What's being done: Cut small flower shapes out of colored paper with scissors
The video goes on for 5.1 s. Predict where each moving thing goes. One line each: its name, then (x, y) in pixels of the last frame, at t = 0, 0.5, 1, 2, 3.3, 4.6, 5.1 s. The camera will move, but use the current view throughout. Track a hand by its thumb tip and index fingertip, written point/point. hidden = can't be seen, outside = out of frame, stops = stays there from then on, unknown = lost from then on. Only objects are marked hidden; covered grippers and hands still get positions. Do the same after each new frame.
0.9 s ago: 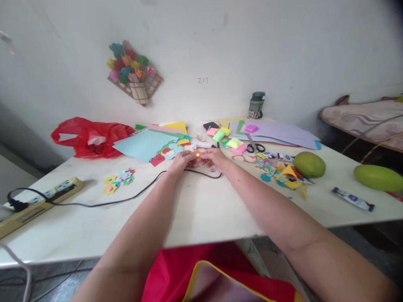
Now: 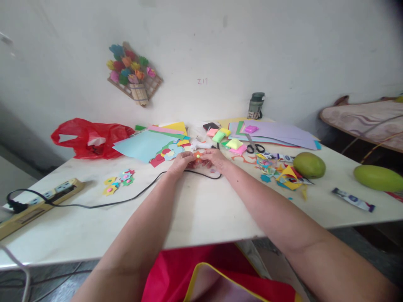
left hand: (198, 158)/(195, 160) (197, 157)/(196, 160) (197, 157)/(195, 160) (198, 153)/(195, 160) (193, 150)/(192, 155) (198, 157)/(194, 158) (198, 157)/(195, 158)

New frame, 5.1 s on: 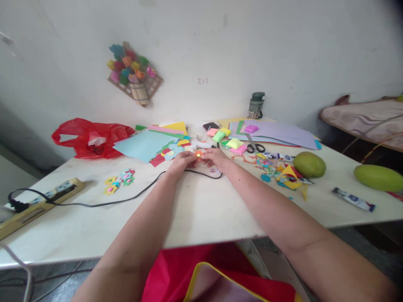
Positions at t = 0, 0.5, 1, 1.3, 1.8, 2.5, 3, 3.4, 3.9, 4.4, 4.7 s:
left hand: (199, 157)/(195, 158) (199, 157)/(195, 159) (198, 153)/(196, 158) (200, 154)/(195, 159) (199, 152)/(194, 159) (201, 152)/(194, 159) (198, 149)/(195, 158) stops

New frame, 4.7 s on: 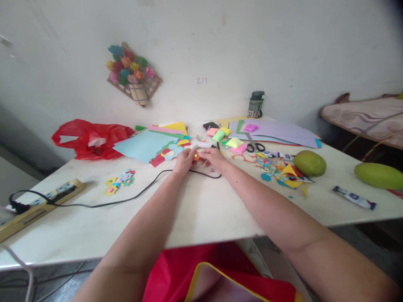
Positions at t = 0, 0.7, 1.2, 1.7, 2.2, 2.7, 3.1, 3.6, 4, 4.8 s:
left hand: (197, 148)/(193, 157) (198, 149)/(192, 158) (199, 151)/(192, 158) (198, 148)/(195, 158) (198, 148)/(193, 157) (194, 149)/(193, 157) (196, 157)/(194, 159) (198, 158)/(196, 160) (200, 156)/(197, 161) (198, 152)/(194, 160)
right hand: (198, 154)/(199, 158) (199, 157)/(199, 159) (199, 157)/(199, 159) (199, 156)/(199, 157) (199, 157)/(199, 158) (200, 156)/(200, 158) (200, 154)/(200, 156) (199, 151)/(199, 155) (200, 153)/(200, 156) (204, 149)/(204, 150)

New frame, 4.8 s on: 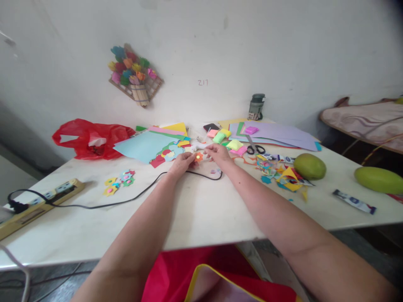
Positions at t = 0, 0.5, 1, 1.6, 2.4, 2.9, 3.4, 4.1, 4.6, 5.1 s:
left hand: (198, 153)/(195, 162) (198, 155)/(196, 161) (197, 155)/(197, 161) (197, 153)/(195, 160) (185, 143)/(186, 151) (195, 147)/(193, 158) stops
right hand: (205, 150)/(204, 151) (202, 157)/(198, 156) (203, 156)/(201, 156) (199, 155)/(202, 158) (200, 152)/(201, 156) (198, 152)/(199, 156) (197, 156)/(200, 161) (197, 151)/(199, 159) stops

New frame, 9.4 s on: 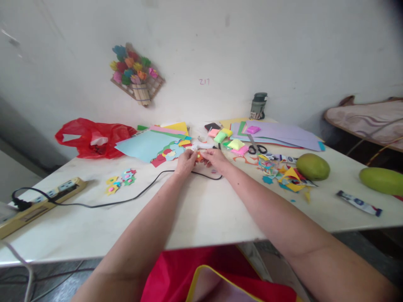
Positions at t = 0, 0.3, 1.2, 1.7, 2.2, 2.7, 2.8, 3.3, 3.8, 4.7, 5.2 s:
small red paper flower with yellow center: (199, 155) (199, 154) (197, 155) (196, 157) (197, 156) (196, 155) (196, 156) (196, 157) (187, 155) (133, 178) (134, 179)
left hand: (200, 151)/(195, 158) (193, 147)/(194, 157) (198, 153)/(195, 157) (195, 151)/(191, 159) (183, 146)/(181, 155) (192, 151)/(188, 155) (193, 150)/(191, 155) (194, 151)/(188, 158) (160, 140)/(162, 147) (102, 160)/(99, 167) (150, 143)/(154, 151)
right hand: (199, 153)/(201, 158) (199, 151)/(202, 157) (198, 155)/(200, 157) (196, 157)/(200, 159) (198, 155)/(201, 157) (199, 155)/(201, 157) (199, 156)/(200, 158) (199, 156)/(201, 158) (191, 155)/(192, 157) (138, 175)/(136, 174) (169, 150)/(170, 160)

